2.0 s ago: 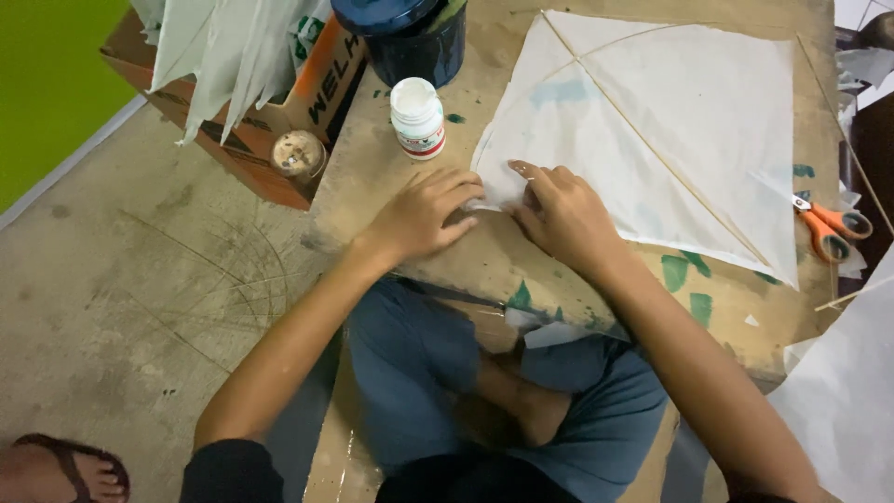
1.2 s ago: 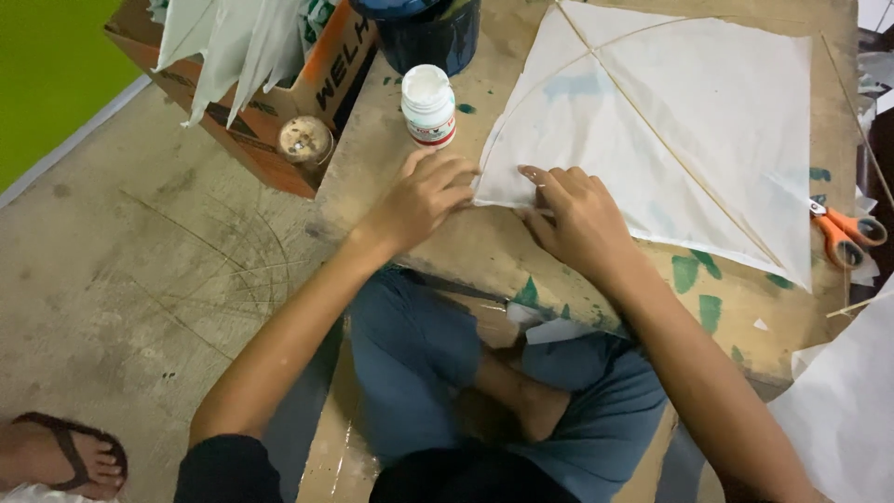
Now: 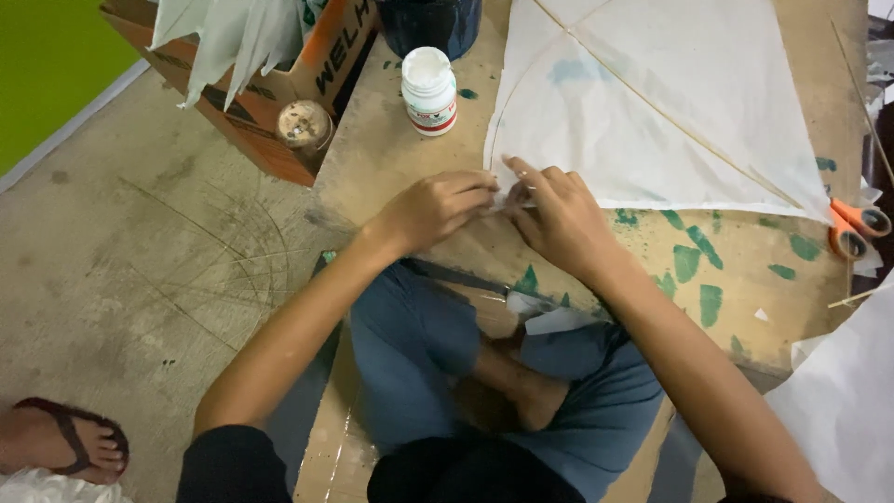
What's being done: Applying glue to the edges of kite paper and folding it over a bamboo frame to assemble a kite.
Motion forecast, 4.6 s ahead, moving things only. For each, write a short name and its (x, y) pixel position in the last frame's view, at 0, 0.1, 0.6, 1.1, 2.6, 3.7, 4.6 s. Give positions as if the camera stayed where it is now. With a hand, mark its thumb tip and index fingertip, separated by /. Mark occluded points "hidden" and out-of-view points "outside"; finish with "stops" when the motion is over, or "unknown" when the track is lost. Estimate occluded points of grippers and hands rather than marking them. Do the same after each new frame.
white paper kite with bamboo frame: (650, 101) (647, 105) (653, 104) (653, 111) (657, 124) (648, 123) (648, 116)
left hand: (488, 209)/(491, 202) (490, 208)/(489, 204) (486, 218)/(479, 208) (489, 206)/(486, 204) (491, 218)/(488, 214) (499, 194)/(496, 186) (495, 195)/(498, 185)
right hand: (511, 206)/(508, 159) (513, 209)/(513, 156) (515, 215)/(504, 166) (511, 214)/(499, 169) (519, 216)/(508, 171) (518, 223)/(500, 180) (505, 217)/(497, 167)

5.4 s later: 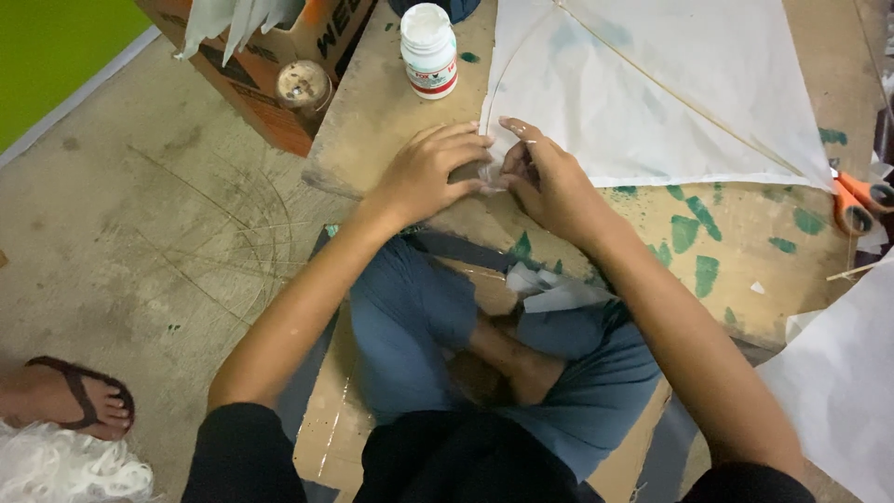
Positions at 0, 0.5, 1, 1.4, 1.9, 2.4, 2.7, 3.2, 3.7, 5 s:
white paper kite with bamboo frame: (648, 77) (649, 82) (658, 83) (648, 70) (647, 66) (649, 67) (644, 66) (659, 85) (632, 96) (579, 171)
left hand: (487, 188)/(490, 157) (497, 189)/(495, 157) (498, 184)/(498, 127) (484, 166)/(504, 99) (503, 180)/(509, 104) (512, 162)/(519, 93) (511, 171)/(518, 101) (531, 155)/(550, 96) (559, 230)/(568, 174) (538, 108)/(548, 55)
right hand: (505, 185)/(502, 119) (520, 191)/(510, 124) (522, 181)/(536, 107) (542, 167)/(551, 100) (537, 171)/(543, 109) (530, 176)/(542, 114) (542, 150)/(551, 114) (655, 205)/(698, 148) (657, 279)/(696, 214) (622, 194)/(644, 123)

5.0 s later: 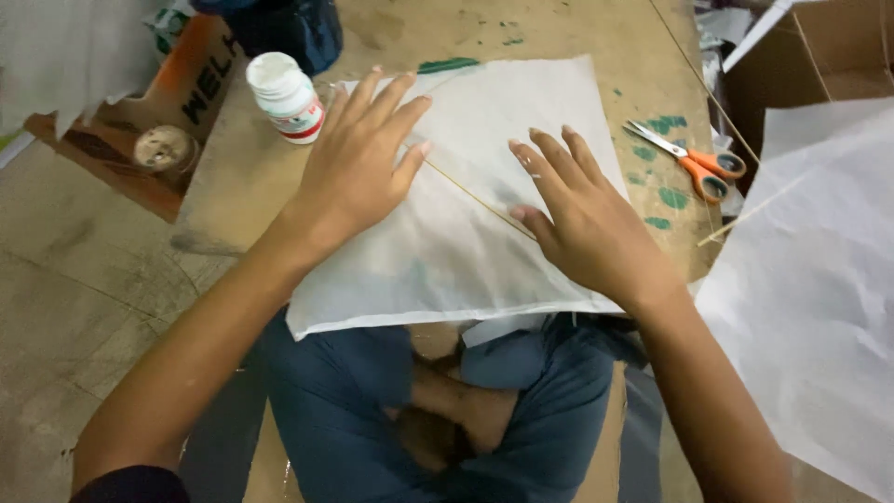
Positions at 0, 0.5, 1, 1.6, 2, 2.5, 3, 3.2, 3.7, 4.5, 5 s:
white glue jar with red label: (286, 99) (286, 99) (310, 101) (488, 110) (550, 170) (554, 192) (560, 189) (557, 186) (552, 182) stops
left hand: (424, 146)/(423, 99) (295, 131)/(263, 59) (355, 125)/(299, 56) (513, 163)/(506, 68) (541, 212)/(578, 130) (532, 211)/(592, 165) (541, 209)/(598, 165) (530, 209)/(592, 159) (529, 208)/(582, 153) (536, 216)/(580, 161) (533, 215)/(574, 156)
right hand: (514, 210)/(516, 144) (375, 154)/(349, 87) (397, 149)/(376, 85) (577, 147)/(582, 82) (588, 233)/(577, 191) (577, 258)/(560, 233) (580, 268)/(552, 225) (596, 271)/(564, 236) (588, 266)/(562, 223) (556, 284)/(560, 212) (560, 277)/(550, 219)

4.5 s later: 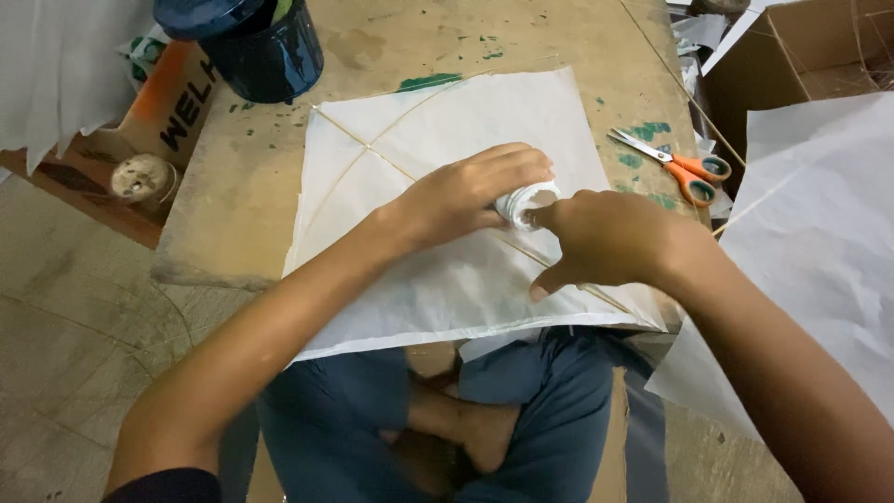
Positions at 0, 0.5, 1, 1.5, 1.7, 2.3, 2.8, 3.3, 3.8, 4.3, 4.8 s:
white glue jar with red label: (521, 203) (523, 196) (494, 147) (423, 122) (423, 122) (423, 122) (423, 122) (423, 122) (423, 122) (420, 115) (400, 88)
left hand: (514, 225)/(553, 170) (510, 225)/(547, 165) (479, 167)/(461, 63) (541, 222)/(550, 174) (505, 216)/(508, 168) (552, 225)/(549, 165) (530, 237)/(539, 177) (503, 220)/(507, 164) (485, 203)/(496, 176) (434, 145)/(380, 49) (424, 125)/(344, 26)
right hand: (538, 291)/(536, 220) (542, 284)/(527, 228) (645, 190)/(589, 165) (643, 207)/(621, 175) (635, 213)/(620, 176) (639, 208)/(632, 163) (612, 193)/(608, 153) (553, 260)/(561, 194) (547, 269)/(550, 212) (519, 289)/(492, 222) (496, 280)/(488, 213)

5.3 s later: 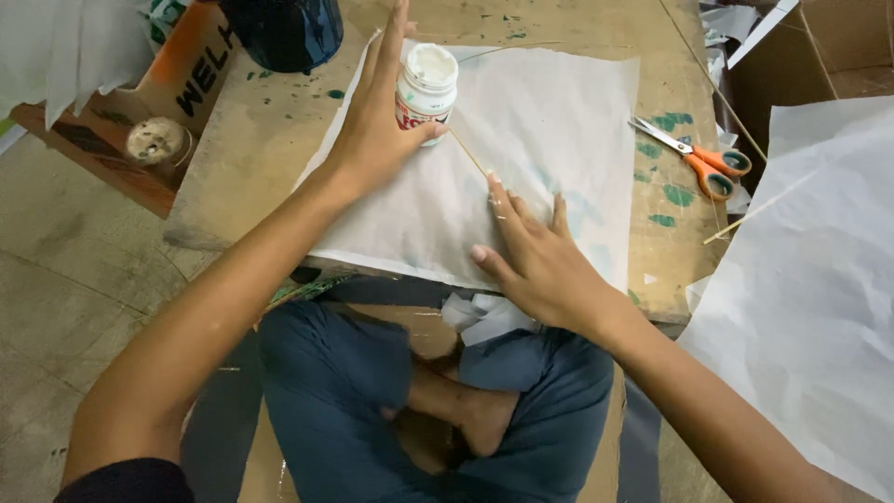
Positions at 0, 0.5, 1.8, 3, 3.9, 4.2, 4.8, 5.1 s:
white paper kite with bamboo frame: (482, 168) (476, 163) (484, 157) (477, 157) (478, 158) (477, 162) (483, 151) (480, 145)
white glue jar with red label: (426, 94) (415, 102) (408, 111) stops
orange-handled scissors: (697, 154) (697, 154) (699, 162) hidden (694, 176) (696, 177) (697, 148) (697, 148)
left hand: (437, 131)/(404, 8) (429, 138)/(397, 23) (605, 103)/(610, 63) (590, 101)/(590, 82) (589, 103)/(599, 85) (587, 105)/(595, 91) (584, 78)/(610, 41) (578, 59)/(599, 36)
right hand: (479, 251)/(495, 179) (488, 210)/(509, 149) (627, 127)/(648, 76) (622, 128)/(624, 86) (614, 136)/(618, 92) (617, 169)/(616, 118) (579, 195)/(588, 138) (578, 182)/(590, 118)

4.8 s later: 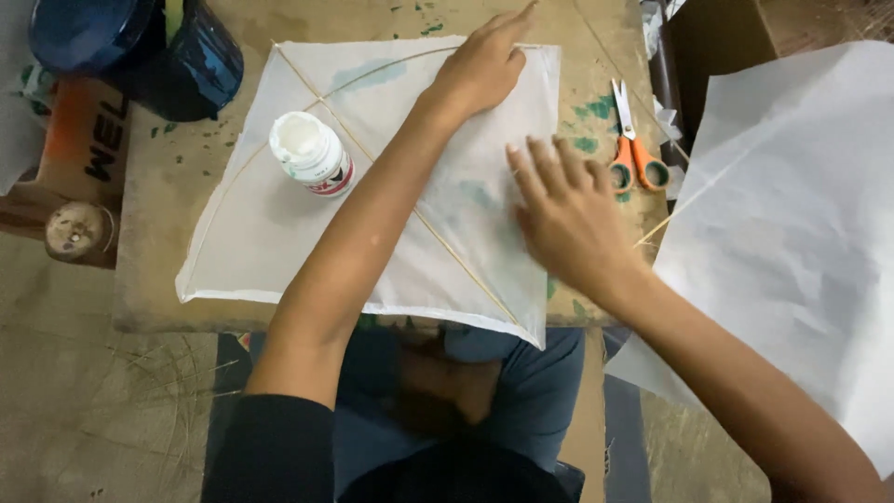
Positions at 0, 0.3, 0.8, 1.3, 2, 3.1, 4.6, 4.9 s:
white paper kite with bamboo frame: (398, 189) (374, 211) stops
white glue jar with red label: (311, 155) (311, 155) (311, 155) (361, 159) (376, 177) (374, 178) (361, 153) (363, 153)
left hand: (510, 54)/(532, 5) (493, 45)/(511, 13) (272, 54)/outside (338, 112)/(362, 87) (361, 132)/(380, 101) (362, 139)/(368, 103) (332, 116)/(328, 82) (336, 117)/(323, 83)
right hand: (518, 201)/(514, 142) (513, 190)/(509, 125) (371, 122)/(329, 36) (408, 204)/(392, 169) (418, 243)/(403, 214) (418, 262)/(408, 202) (420, 210)/(402, 141) (440, 190)/(391, 140)

